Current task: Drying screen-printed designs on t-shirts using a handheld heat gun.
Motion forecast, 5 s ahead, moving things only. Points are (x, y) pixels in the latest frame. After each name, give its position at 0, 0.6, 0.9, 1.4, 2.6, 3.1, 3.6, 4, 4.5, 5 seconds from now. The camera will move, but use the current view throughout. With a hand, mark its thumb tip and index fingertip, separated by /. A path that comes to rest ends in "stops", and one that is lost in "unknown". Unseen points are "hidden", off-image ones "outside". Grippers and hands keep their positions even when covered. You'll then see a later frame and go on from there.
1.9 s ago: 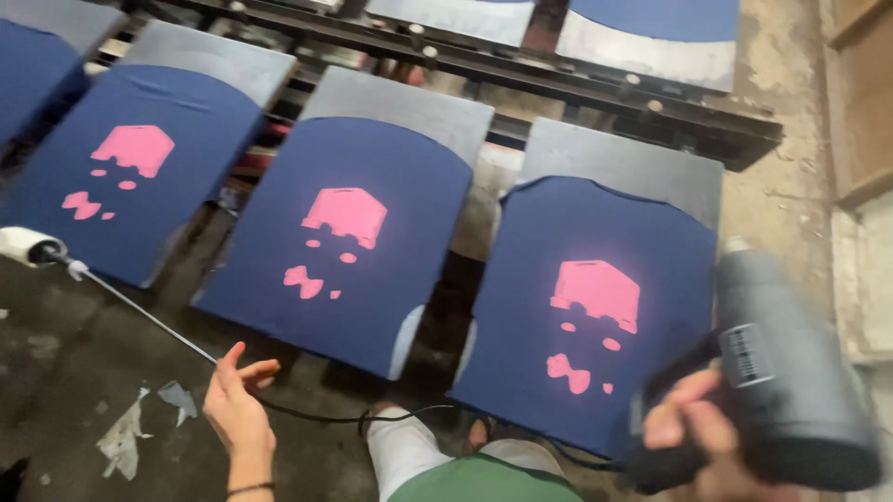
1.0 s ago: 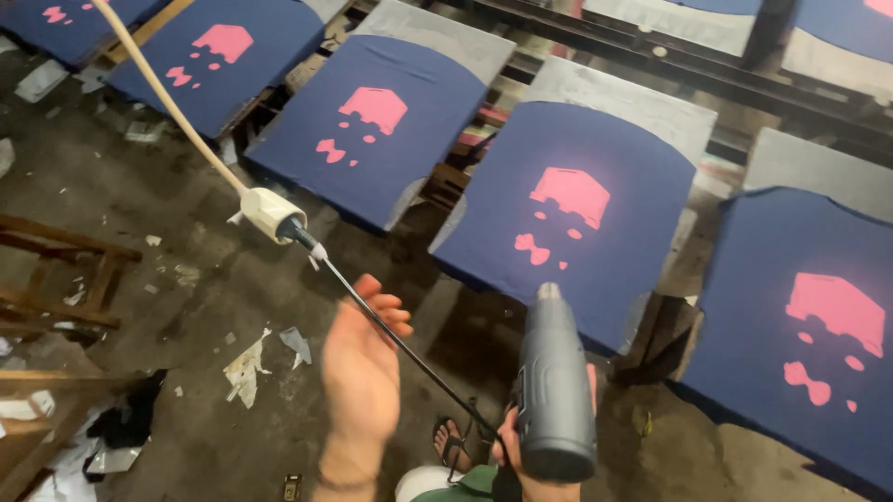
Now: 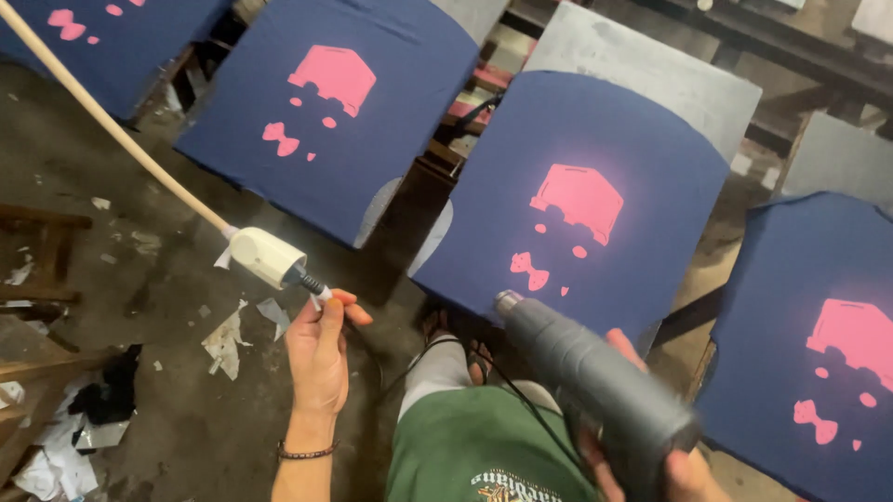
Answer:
black heat gun: (607, 390) (598, 261) (592, 250) (577, 257) (610, 284) (609, 285) (577, 252) (635, 295) (659, 261) (667, 236)
white extension socket with beige cable: (266, 258) (291, 231) (299, 229) (307, 217) (302, 208) (303, 203) (304, 205) (303, 201) (311, 183) (310, 183)
left hand: (333, 299)/(352, 301) (371, 273)/(395, 290) (377, 274)/(399, 289) (385, 261)/(402, 277) (382, 255)/(398, 274) (383, 250)/(400, 271) (385, 252)/(402, 268) (383, 248)/(398, 266) (394, 235)/(406, 252) (389, 233)/(404, 250)
right hand: (671, 460)/(619, 343) (622, 254)/(579, 312) (614, 238)/(575, 297) (600, 248)/(564, 313) (634, 281)/(590, 337) (631, 283)/(588, 340) (593, 244)/(559, 305) (662, 289)/(616, 354) (684, 255)/(629, 289) (702, 224)/(642, 284)

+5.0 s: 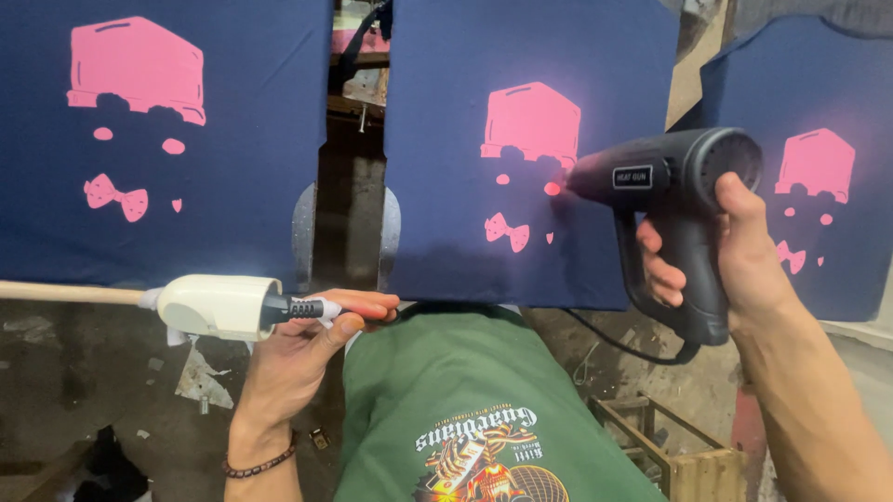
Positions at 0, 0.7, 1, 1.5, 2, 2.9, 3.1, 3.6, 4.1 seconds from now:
black heat gun: (679, 191) (653, 206) (607, 190) (599, 186) (587, 133) (620, 126) (588, 123) (639, 108) (634, 132)
white extension socket with beige cable: (218, 307) (224, 289) (219, 294) (215, 302) (212, 288) (219, 294) (227, 287) (224, 289) (229, 266)
left hand: (356, 315)/(380, 318) (364, 300)/(386, 307) (357, 303)/(383, 309) (351, 305)/(379, 312) (354, 294)/(382, 301) (361, 298)/(387, 305) (371, 292)/(397, 301) (366, 293)/(392, 299) (374, 273)/(397, 283)
right hand: (727, 177)/(658, 248) (703, 194)/(630, 258) (642, 177)/(599, 258) (632, 169)/(603, 252) (622, 120)/(577, 201) (657, 111)/(610, 203) (623, 105)/(583, 193) (678, 87)/(631, 187) (677, 111)/(625, 201)

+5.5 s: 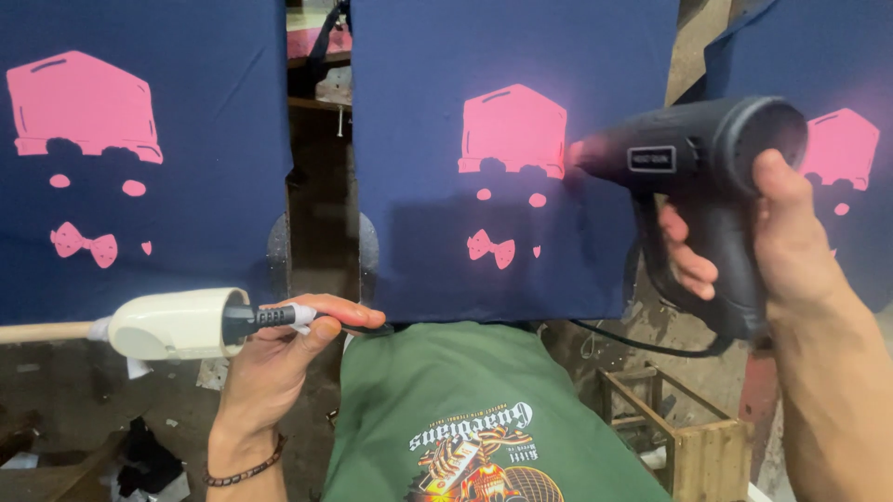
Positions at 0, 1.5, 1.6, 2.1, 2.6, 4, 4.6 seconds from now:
black heat gun: (706, 165) (617, 142) (620, 116) (582, 153) (551, 78) (631, 73) (684, 97)
white extension socket with beige cable: (174, 323) (190, 325) (187, 332) (192, 339) (182, 349) (179, 355) (180, 345)
left hand: (334, 317)/(363, 321) (345, 314)/(378, 323) (341, 321)/(374, 329) (340, 328)/(374, 328) (332, 334)/(366, 336) stops
right hand: (764, 157)/(677, 223) (669, 124)/(594, 185) (670, 92)/(605, 172) (621, 138)/(583, 213) (578, 40)/(546, 139) (671, 28)/(592, 116) (733, 66)/(671, 160)

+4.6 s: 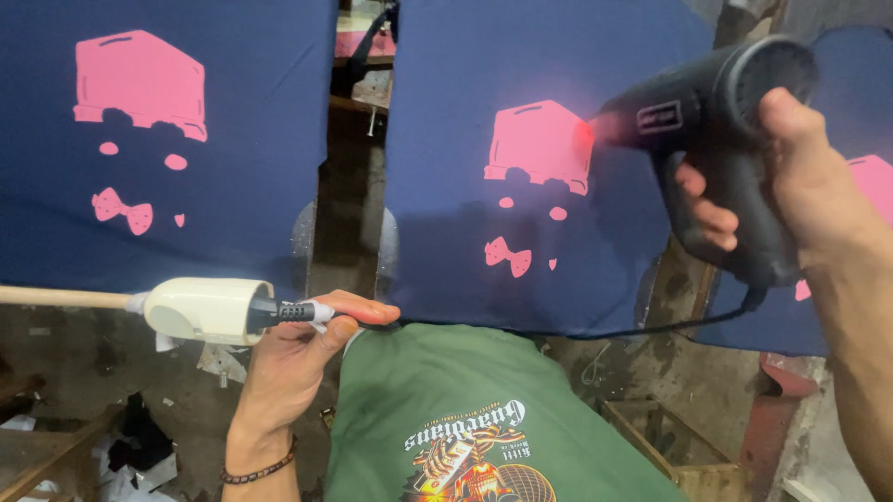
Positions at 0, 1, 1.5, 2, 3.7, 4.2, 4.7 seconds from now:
black heat gun: (714, 120) (638, 83) (709, 136) (581, 105) (630, 265) (452, 382) outside
white extension socket with beige cable: (207, 310) (204, 318) (210, 301) (207, 317) (189, 391) outside outside
left hand: (352, 316)/(382, 323) (353, 323)/(381, 330) (359, 311)/(387, 318) (355, 323)/(384, 325) (303, 417)/(182, 344) outside outside
right hand: (765, 92)/(696, 180) (678, 53)/(587, 118) (758, 111)/(680, 179) (619, 74)/(548, 139) (601, 224)/(493, 243) unknown

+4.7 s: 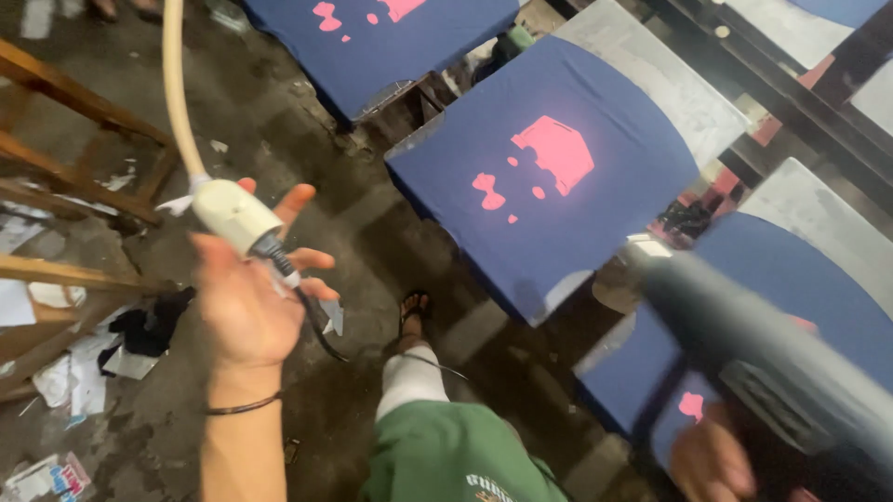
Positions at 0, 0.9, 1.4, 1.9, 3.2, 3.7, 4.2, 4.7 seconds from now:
black heat gun: (767, 365) (527, 154) (540, 139) (530, 140) (535, 116) (530, 112) (521, 94) (527, 129)
white extension socket with beige cable: (236, 216) (264, 110) (288, 99) (296, 100) (311, 86) (315, 80) (315, 81) (323, 80)
left hand: (231, 248)/(252, 187) (290, 141)/(255, 43) (307, 136)/(284, 34) (315, 140)/(294, 35) (332, 134)/(313, 25) (333, 127)/(316, 18) (335, 129)/(317, 19) (339, 127)/(328, 19)
right hand: (758, 466)/(750, 302) (553, 147)/(508, 172) (557, 133)/(514, 164) (554, 129)/(509, 171) (557, 107)/(516, 153) (546, 103)/(513, 152) (540, 80)/(499, 133) (551, 104)/(530, 140)

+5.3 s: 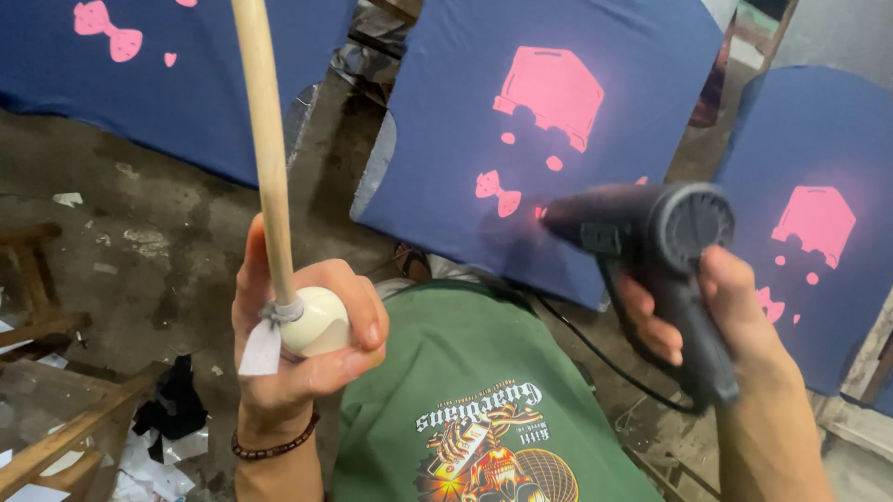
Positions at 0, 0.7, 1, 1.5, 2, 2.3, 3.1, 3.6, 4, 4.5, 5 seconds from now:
black heat gun: (649, 240) (682, 144) (682, 144) (692, 151) (623, 100) (614, 101) (843, 102) (654, 113) (625, 56) (634, 35) (613, 59)
white extension socket with beige cable: (313, 322) (306, 290) (312, 285) (307, 287) (299, 302) (296, 306) (305, 288) (303, 299) (311, 293) (324, 259) (342, 236)
left hand: (364, 352)/(255, 226) (359, 324)/(244, 187) (361, 321)/(249, 182) (358, 321)/(245, 184) (357, 336)/(232, 203) (356, 337)/(231, 209) (363, 320)/(247, 186) (364, 327)/(243, 196) (368, 322)/(251, 188) (382, 295)/(273, 150) (398, 281)/(298, 126)
right hand: (711, 247)/(632, 258) (741, 146)/(651, 197) (746, 144)/(649, 201) (738, 158)/(644, 174) (677, 99)/(606, 170) (658, 107)/(598, 183) outside/(814, 144) (726, 91)/(624, 167) (667, 13)/(612, 125) (676, 11)/(620, 121) (663, 23)/(617, 132)

